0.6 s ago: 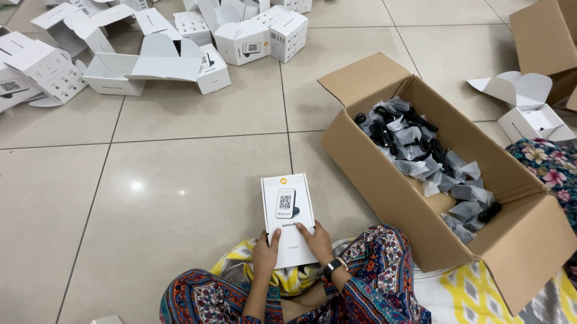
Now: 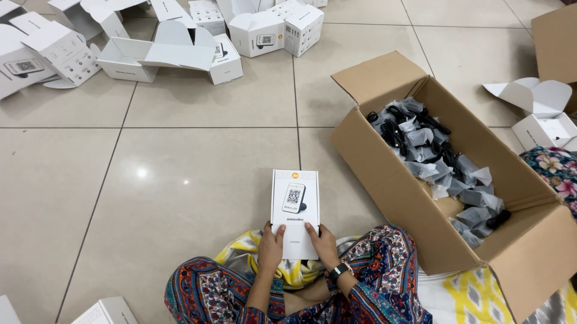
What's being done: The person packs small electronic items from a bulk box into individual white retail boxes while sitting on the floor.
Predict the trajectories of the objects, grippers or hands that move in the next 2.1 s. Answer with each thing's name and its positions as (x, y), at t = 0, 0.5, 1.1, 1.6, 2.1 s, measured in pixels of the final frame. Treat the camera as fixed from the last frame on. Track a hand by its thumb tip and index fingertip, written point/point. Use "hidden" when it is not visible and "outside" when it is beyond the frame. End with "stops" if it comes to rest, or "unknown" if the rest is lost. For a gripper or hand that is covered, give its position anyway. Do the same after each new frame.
white retail box with QR device picture: (295, 214) (296, 209) (333, 200) outside hidden
left hand: (283, 224)/(270, 221) (287, 226)/(272, 214) (318, 233)/(301, 216) outside (421, 303)/(425, 295)
right hand: (306, 223)/(313, 229) (305, 226)/(318, 218) (351, 229)/(360, 221) unknown

